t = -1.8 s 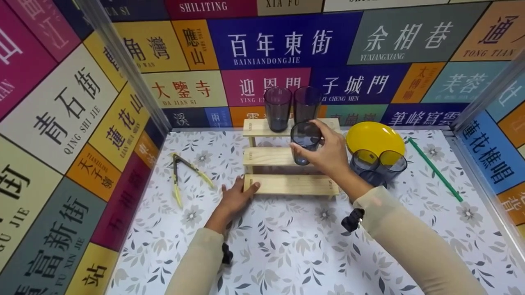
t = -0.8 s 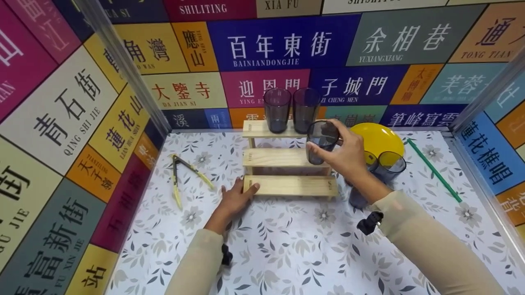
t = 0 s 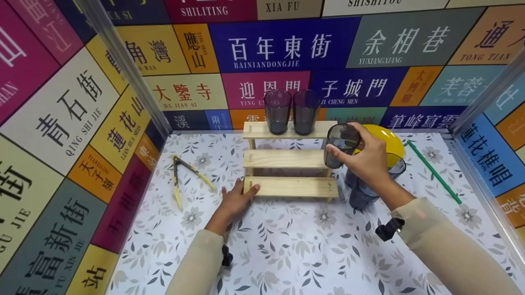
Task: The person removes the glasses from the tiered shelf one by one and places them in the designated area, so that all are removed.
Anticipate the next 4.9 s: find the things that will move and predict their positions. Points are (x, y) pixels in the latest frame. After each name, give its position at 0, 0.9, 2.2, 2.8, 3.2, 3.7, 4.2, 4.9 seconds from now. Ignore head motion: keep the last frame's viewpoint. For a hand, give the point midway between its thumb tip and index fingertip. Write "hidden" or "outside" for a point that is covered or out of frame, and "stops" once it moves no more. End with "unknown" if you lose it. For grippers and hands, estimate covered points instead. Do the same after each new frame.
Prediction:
smoky translucent glass: (340, 145) (359, 148) (382, 153) (395, 157) (402, 161) (409, 165) (409, 170) (404, 182)
right hand: (341, 133) (359, 136) (384, 141) (395, 145) (402, 149) (411, 151) (411, 157) (405, 172)

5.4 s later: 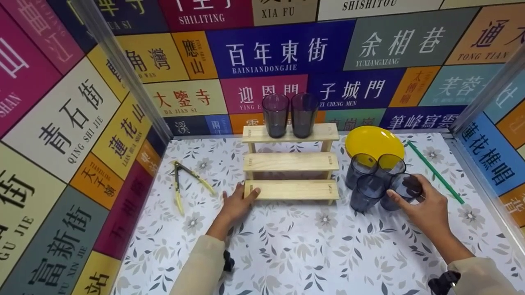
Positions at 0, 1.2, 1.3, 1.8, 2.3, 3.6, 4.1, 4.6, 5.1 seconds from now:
right hand: (401, 180) (399, 183) (399, 183) (399, 183) (402, 177) (370, 128) (343, 117) (316, 106) (307, 100)

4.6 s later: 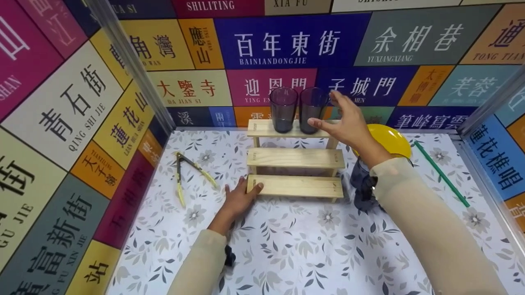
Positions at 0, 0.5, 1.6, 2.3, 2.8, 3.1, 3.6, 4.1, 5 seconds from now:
right hand: (326, 102) (316, 95) (311, 95) (312, 95) (313, 95) (312, 95) (313, 95) (312, 94) (322, 95)

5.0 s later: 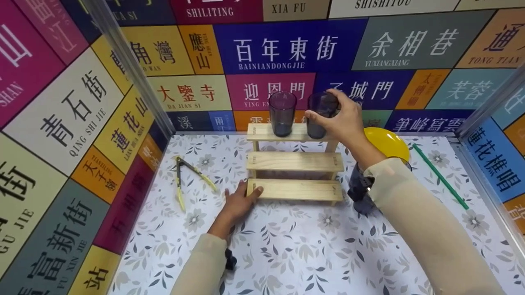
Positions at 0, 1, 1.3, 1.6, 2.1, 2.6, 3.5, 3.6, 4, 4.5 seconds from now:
smoky translucent glass: (320, 115) (349, 125) (359, 129) (366, 136) (371, 149) (374, 163) (380, 187) (382, 189) (388, 194) (391, 200)
right hand: (320, 99) (348, 109) (357, 115) (364, 124) (370, 136) (374, 148) (379, 173) (380, 175) (387, 181) (389, 187)

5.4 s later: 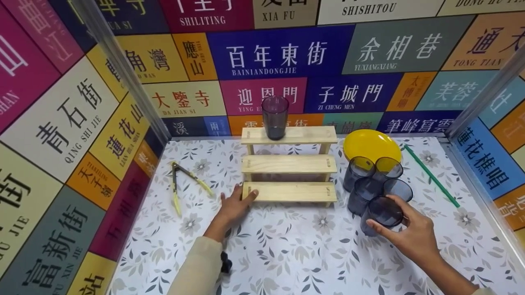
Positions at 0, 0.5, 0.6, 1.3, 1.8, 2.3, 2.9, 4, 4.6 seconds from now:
smoky translucent glass: (381, 216) (378, 223) (377, 222) (373, 218) (371, 218) (347, 220) stops
right hand: (381, 205) (376, 211) (375, 212) (372, 208) (375, 208) (388, 193) (386, 160) (333, 127) (303, 117)

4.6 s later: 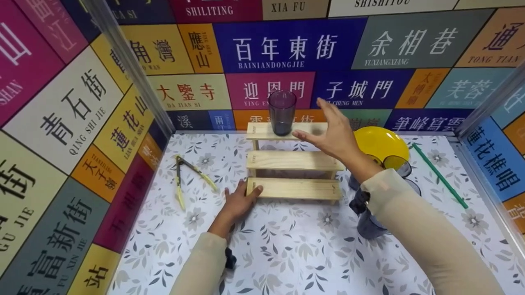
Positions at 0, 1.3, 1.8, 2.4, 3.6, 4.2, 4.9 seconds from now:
smoky translucent glass: (282, 113) (282, 113) (282, 113) (282, 113) (313, 116) (342, 124) (379, 145)
right hand: (311, 112) (285, 96) (282, 96) (283, 96) (313, 101) (342, 110) (381, 133)

